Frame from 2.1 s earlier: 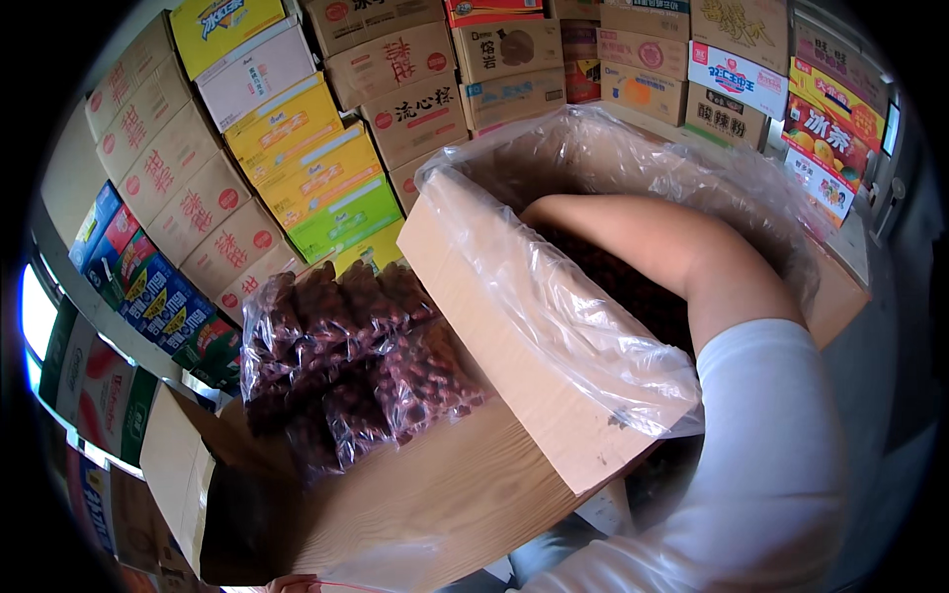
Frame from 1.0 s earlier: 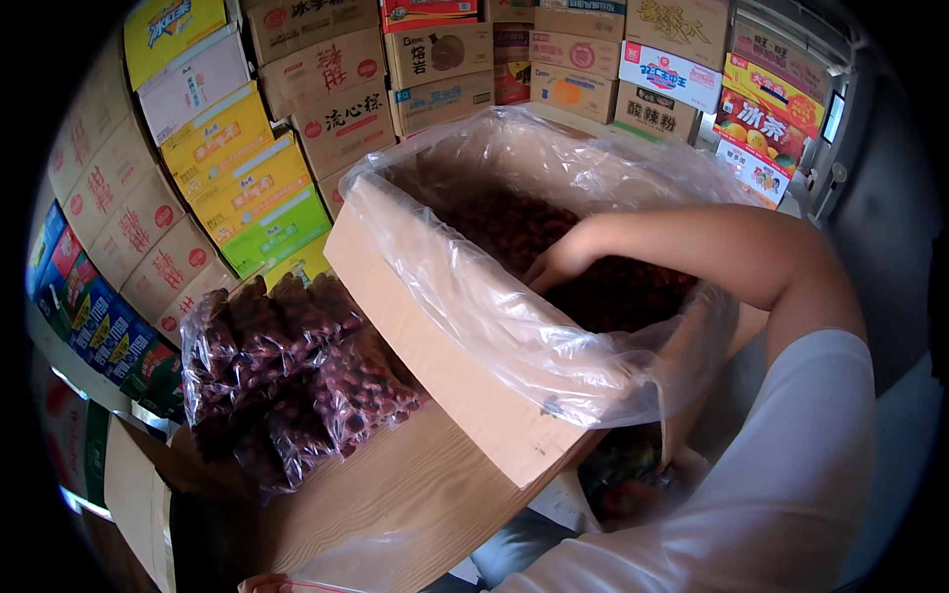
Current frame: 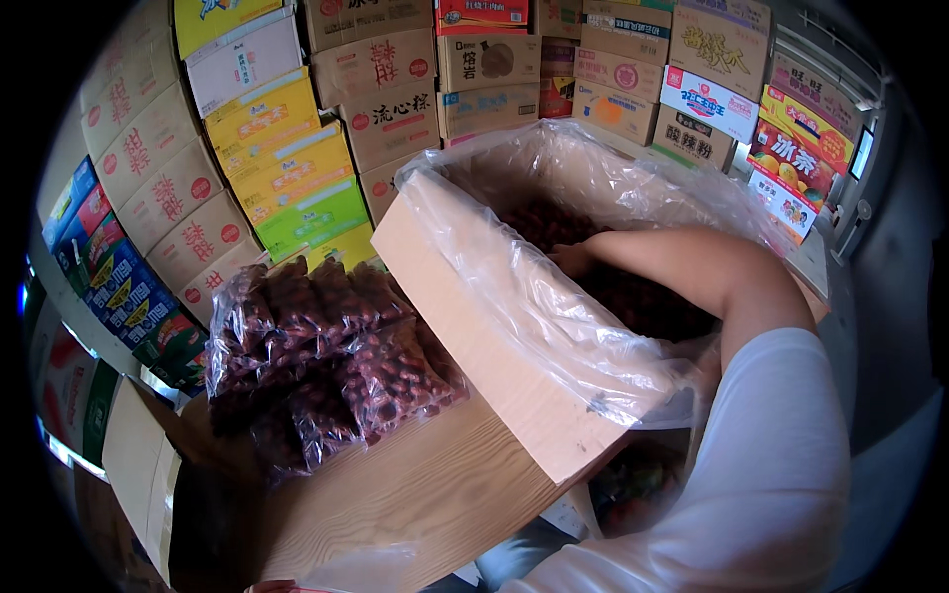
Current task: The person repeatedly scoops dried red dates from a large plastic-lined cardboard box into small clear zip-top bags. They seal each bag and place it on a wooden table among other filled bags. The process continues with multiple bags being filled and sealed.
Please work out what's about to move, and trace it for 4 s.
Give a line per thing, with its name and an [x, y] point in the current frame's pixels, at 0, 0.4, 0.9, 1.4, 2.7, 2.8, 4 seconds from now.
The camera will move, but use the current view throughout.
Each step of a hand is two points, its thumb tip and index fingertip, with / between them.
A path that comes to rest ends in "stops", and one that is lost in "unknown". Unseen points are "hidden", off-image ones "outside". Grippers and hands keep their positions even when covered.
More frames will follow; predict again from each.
clear zip-top bag with red seal: [360, 569] [365, 581] [356, 592] [353, 586] [359, 574] [360, 577] [360, 546]
left hand: [290, 586]/[291, 585] outside outside outside outside outside [226, 481]/[227, 455]
right hand: [539, 284]/[536, 263] [573, 302]/[568, 274] [518, 270]/[513, 247] [515, 286]/[507, 268] [562, 271]/[555, 240] [564, 273]/[558, 243] [571, 307]/[562, 295]

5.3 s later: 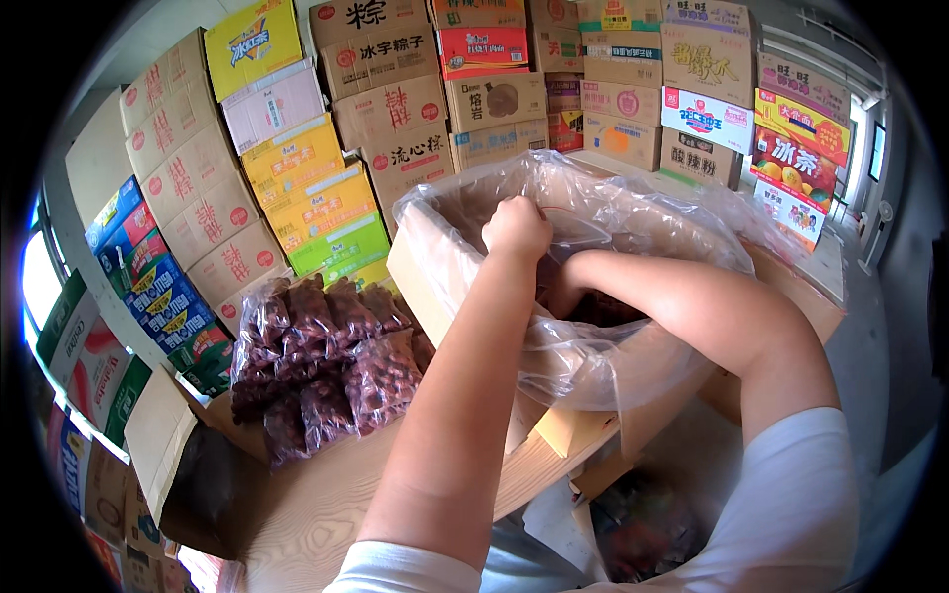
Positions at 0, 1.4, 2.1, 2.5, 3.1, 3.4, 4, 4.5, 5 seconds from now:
handful of dried red dates: hidden hidden [579, 260] [570, 185] [560, 194] hidden hidden hidden hidden
left hand: [535, 224]/[540, 222] [539, 224]/[540, 220] [531, 222]/[531, 217] [553, 229]/[549, 216] [556, 231]/[547, 226] [545, 234]/[540, 228] [534, 233]/[525, 223] [536, 228]/[532, 223] [534, 221]/[527, 221]
right hand: [545, 339]/[527, 321] [581, 350]/[556, 342] [576, 286]/[559, 278] [548, 174]/[547, 167] [544, 200]/[537, 179] [548, 185]/[542, 182] [558, 323]/[559, 320] [518, 320]/[530, 304] [526, 343]/[514, 319]

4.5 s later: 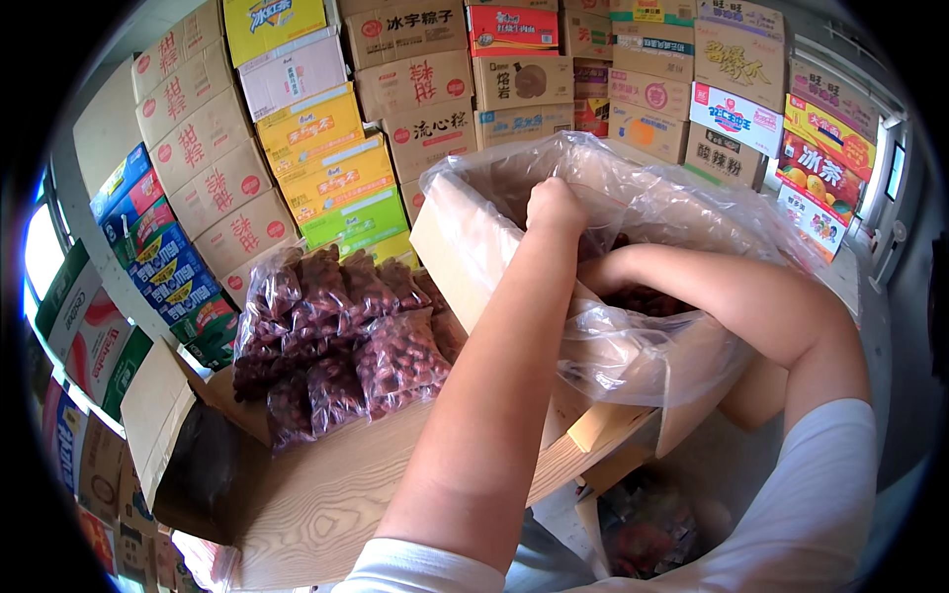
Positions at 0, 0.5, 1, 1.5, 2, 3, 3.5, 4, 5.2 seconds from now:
right hand: [547, 305]/[556, 289] [554, 330]/[540, 304] [567, 331]/[553, 309] [577, 321]/[574, 298] [600, 326]/[590, 310] [582, 333]/[582, 321] [598, 335]/[591, 318] [597, 335]/[603, 330] [618, 323]/[600, 319]

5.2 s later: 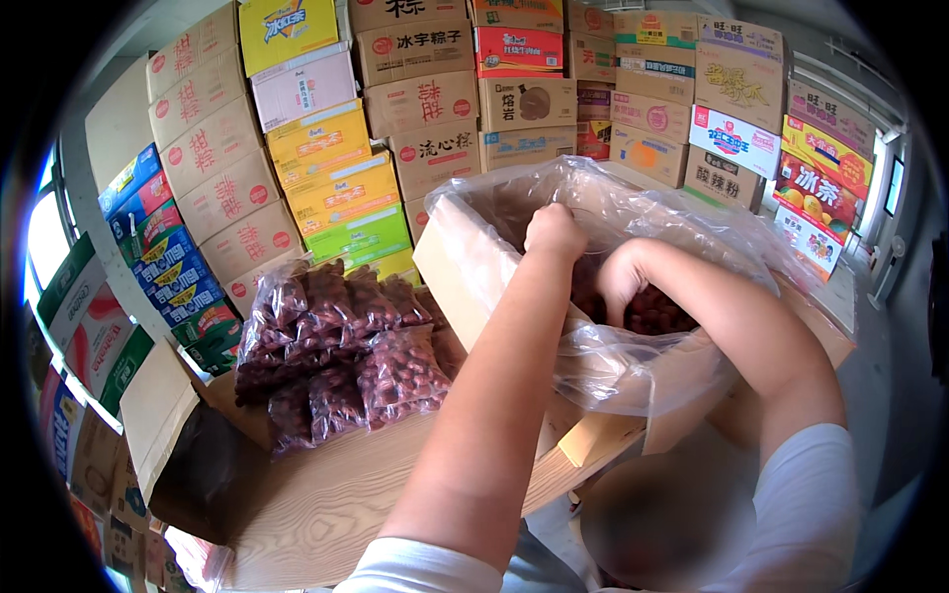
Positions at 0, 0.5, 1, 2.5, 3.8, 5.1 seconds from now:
clear zip-top bag with red seal: [589, 267] [584, 272] [587, 274] [609, 268] [607, 268] [591, 266]
handful of dried red dates: hidden [622, 226] [586, 201] hidden hidden hidden
left hand: [567, 230]/[567, 222] [576, 234]/[561, 222] [592, 242]/[580, 232] [588, 231]/[571, 226] [584, 231]/[567, 226] [574, 237]/[561, 230]
right hand: [612, 343]/[594, 338] [623, 232]/[591, 215] [569, 196]/[576, 178] [617, 314]/[621, 298] [600, 324]/[613, 313] [588, 345]/[590, 349]

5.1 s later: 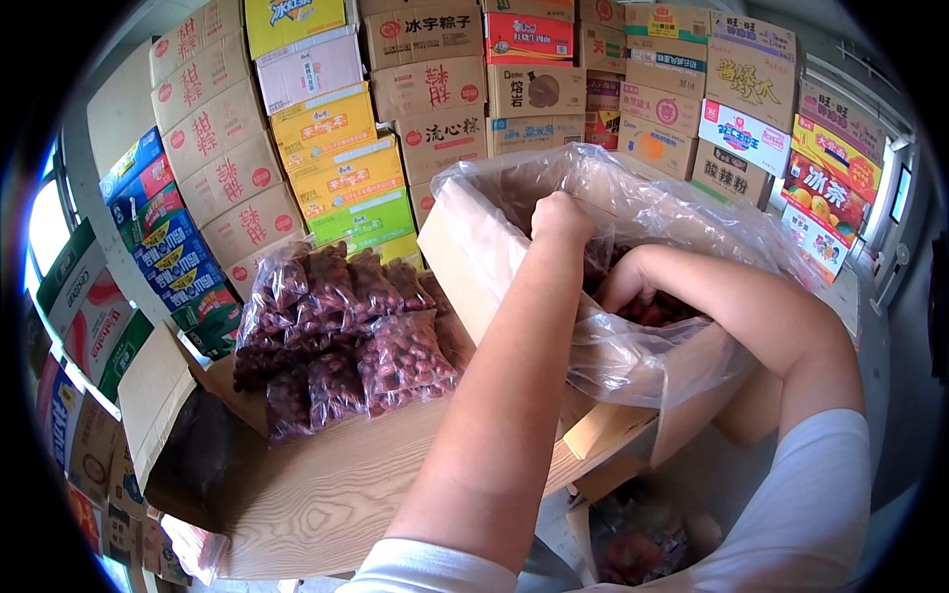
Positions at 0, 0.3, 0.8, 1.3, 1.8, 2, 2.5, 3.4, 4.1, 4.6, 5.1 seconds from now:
handful of dried red dates: hidden hidden [634, 276] [620, 183] [597, 187] [597, 189] hidden hidden hidden hidden hidden
left hand: [583, 226]/[569, 218] [580, 226]/[566, 220] [573, 226]/[565, 222] [591, 228]/[578, 219] [591, 229]/[583, 217] [593, 224]/[574, 213] [608, 219]/[596, 204] [604, 222]/[583, 204] [593, 221]/[571, 210] [596, 224]/[572, 217] [577, 220]/[567, 222]
right hand: [595, 336]/[596, 339] [615, 348]/[588, 345] [620, 310]/[588, 300] [607, 166]/[606, 161] [568, 182]/[586, 166] [570, 186]/[581, 166] [580, 184]/[571, 183] [632, 287]/[643, 288] [586, 316]/[607, 285] [576, 320]/[592, 324] [594, 340]/[587, 344]

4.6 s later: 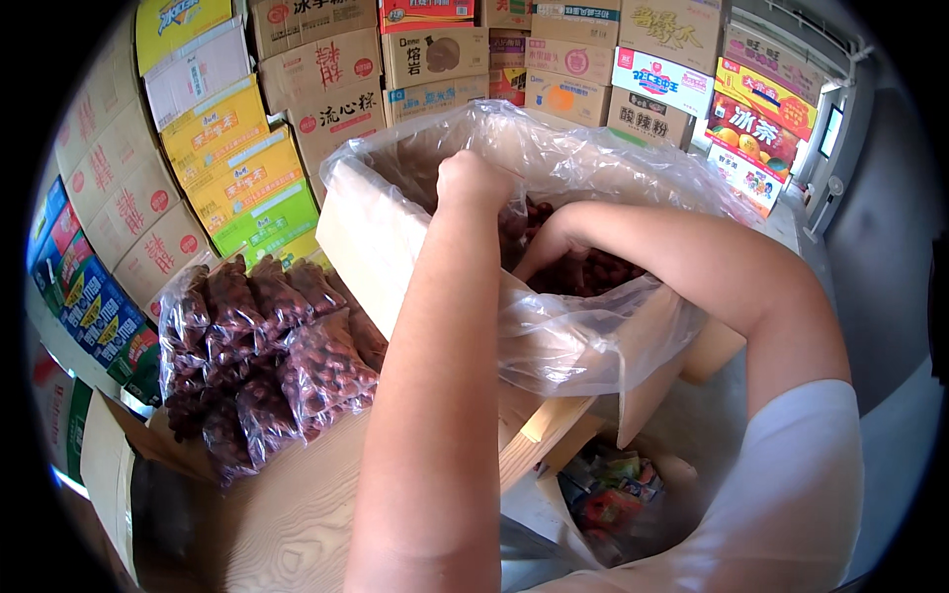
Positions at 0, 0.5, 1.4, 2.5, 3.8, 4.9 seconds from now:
handful of dried red dates: hidden hidden hidden [554, 244] [507, 149] hidden
left hand: [510, 184]/[483, 180] [489, 183]/[477, 187] unknown
right hand: [503, 295]/[521, 294] [526, 315]/[519, 318] [533, 321]/[515, 331] [542, 282]/[519, 275] [489, 130]/[472, 133] [523, 183]/[535, 189]

